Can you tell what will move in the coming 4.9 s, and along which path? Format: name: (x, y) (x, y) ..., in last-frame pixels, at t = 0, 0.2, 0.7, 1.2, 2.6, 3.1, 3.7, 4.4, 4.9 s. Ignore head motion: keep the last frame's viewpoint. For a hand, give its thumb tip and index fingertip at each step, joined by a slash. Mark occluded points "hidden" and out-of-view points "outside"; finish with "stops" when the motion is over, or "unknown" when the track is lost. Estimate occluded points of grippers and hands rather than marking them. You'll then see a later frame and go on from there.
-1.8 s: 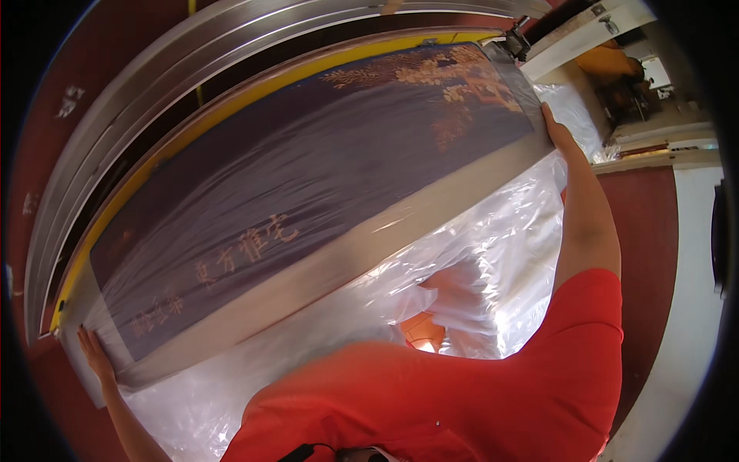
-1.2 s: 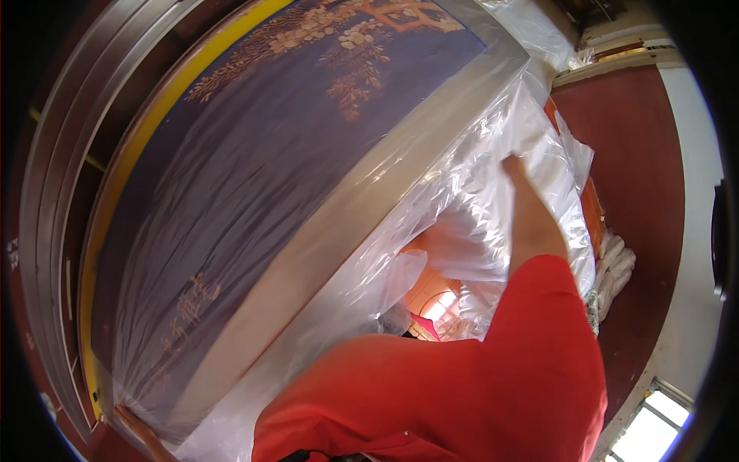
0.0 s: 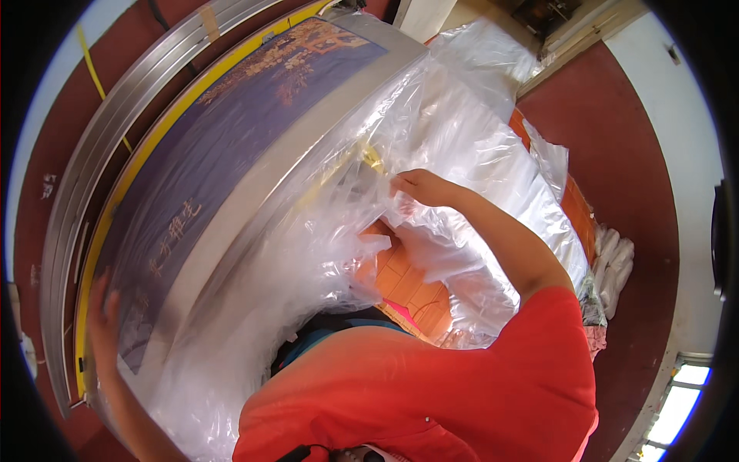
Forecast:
large translucent plastic sheet: (306, 237) (313, 253) (224, 281) (228, 259) (202, 348) (194, 333) (214, 302) (202, 312) (197, 273)
left hand: (116, 292)/(106, 275) (294, 288)/(285, 217) (51, 267)/(59, 251) (74, 289)/(76, 281) (103, 358)/(99, 359) (101, 391)/(98, 390) (107, 404)/(110, 410) (113, 447)/(113, 437) (78, 359)/(84, 362)
right hand: (397, 195)/(399, 202) (369, 242)/(365, 241) (444, 223)/(440, 224) (410, 184)/(398, 157) (331, 73)/(327, 49) (271, 145)/(255, 117) (237, 124)/(232, 83) (202, 146)/(202, 137) (213, 78)/(230, 76)

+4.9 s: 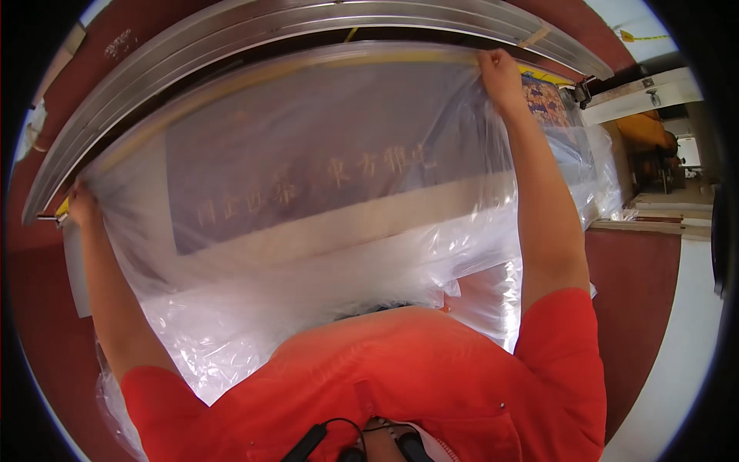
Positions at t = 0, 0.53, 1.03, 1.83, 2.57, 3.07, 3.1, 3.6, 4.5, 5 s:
large translucent plastic sheet: (318, 196) (315, 191) (318, 194) (381, 204) (309, 250) (272, 234) (271, 233) (274, 212) (255, 241) (251, 310)
left hand: (79, 182)/(83, 189) (83, 176)/(88, 189) (85, 169)/(93, 168) (384, 106)/(369, 113) (96, 276)/(97, 282) (62, 255)/(67, 248) (62, 245)/(67, 241) (99, 151)/(102, 163) (97, 240)/(101, 240) (40, 234)/(46, 230)
right hand: (477, 56)/(482, 65) (491, 53)/(487, 60) (471, 50)/(472, 63) (416, 81)/(422, 85) (434, 111)/(447, 89) (464, 70)/(465, 79) (466, 72)/(466, 81) (480, 51)/(480, 69) (506, 44)/(506, 53) (368, 317)/(369, 308)

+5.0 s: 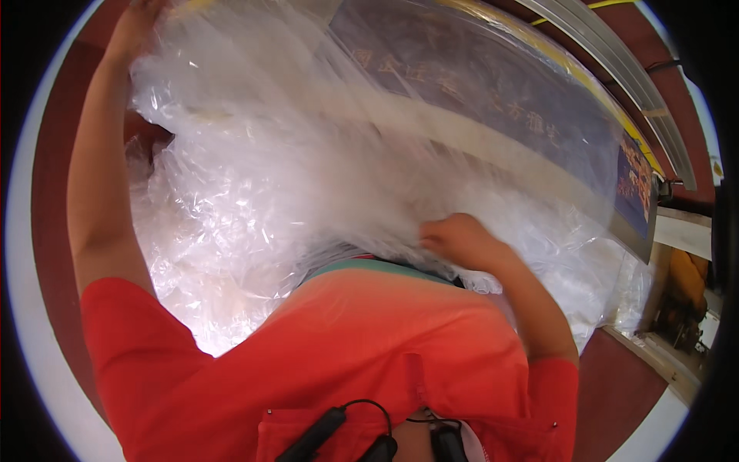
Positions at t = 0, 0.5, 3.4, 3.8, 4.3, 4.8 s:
large translucent plastic sheet: (346, 162) (430, 157) (468, 203) (478, 176) (400, 199) (464, 213)
right hand: (436, 245)/(441, 237) (630, 180)/(644, 164) unknown

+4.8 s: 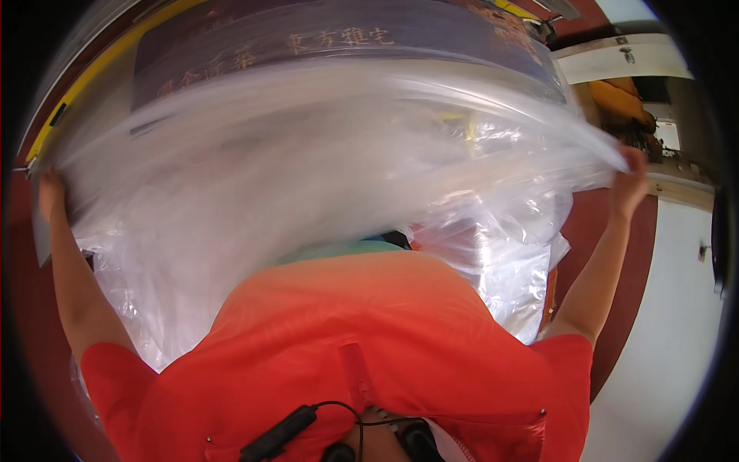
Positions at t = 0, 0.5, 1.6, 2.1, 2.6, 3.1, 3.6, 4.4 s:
large translucent plastic sheet: (329, 167) (357, 133) (319, 136) (315, 140) (307, 96) (286, 95) (287, 107) (352, 98)
left hand: (51, 169)/(48, 177) (58, 168)/(54, 178) (52, 196)/(52, 206) (27, 258)/(32, 245) (41, 152)/(41, 160) (39, 146)/(48, 145) (41, 139)/(47, 137) outside
right hand: (607, 159)/(608, 149) (683, 152)/(691, 153) (475, 59)/(488, 38) (482, 43)/(489, 43) (488, 7)/(494, 12) outside/(483, 6) outside outside

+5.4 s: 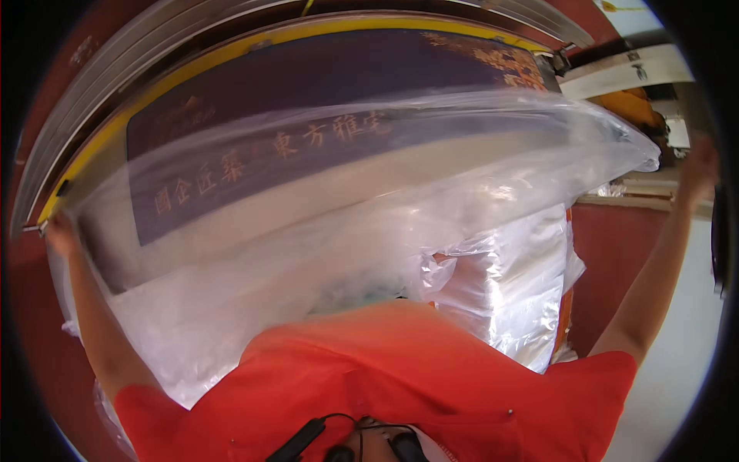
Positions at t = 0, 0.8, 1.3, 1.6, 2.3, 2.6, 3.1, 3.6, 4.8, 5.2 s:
large translucent plastic sheet: (335, 219) (228, 270) (239, 281) (215, 298) (312, 258) (321, 224) (300, 240) (297, 226) (270, 186) (268, 196)
left hand: (62, 207)/(59, 210) (73, 211)/(70, 214) (72, 205)/(71, 208) (73, 211)/(71, 214) (71, 210)/(69, 214) (69, 218)/(69, 223) (66, 264)/(66, 270) (66, 274)/(65, 277) (60, 174)/(65, 183) (60, 189)/(62, 194)
right hand: (674, 139)/(677, 133) (505, 83)/(507, 63) (131, 348)/(146, 329) (339, 373)/(315, 371) (613, 162)/(610, 158) (589, 111)/(598, 87) (422, 145)/(425, 105) (425, 100)/(440, 62) (479, 27)/(486, 38) (494, 33)/(487, 37)

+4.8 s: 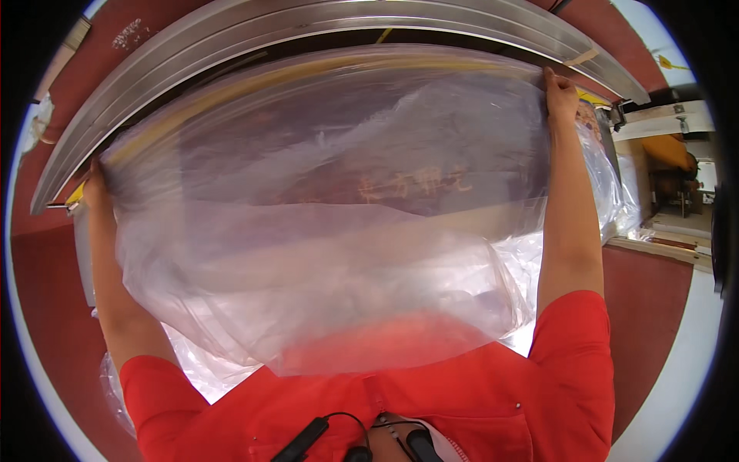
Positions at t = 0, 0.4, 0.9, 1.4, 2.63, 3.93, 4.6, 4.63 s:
large translucent plastic sheet: (329, 214) (325, 224) (319, 226) (375, 241) (395, 263) (248, 285) (362, 280) (373, 276)
left hand: (91, 163)/(95, 172) (89, 178)/(92, 183) (65, 221)/(64, 216) (404, 85)/(386, 90) (103, 203)/(99, 204) (105, 217)/(104, 219) (101, 211)/(98, 214) (101, 211)/(98, 214)
right hand: (547, 69)/(550, 81) (560, 77)/(551, 78) (502, 74)/(498, 75) (454, 98)/(455, 104) (608, 206)/(622, 189) (214, 390)/(217, 372) (653, 244)/(650, 225) (684, 245)/(686, 225)

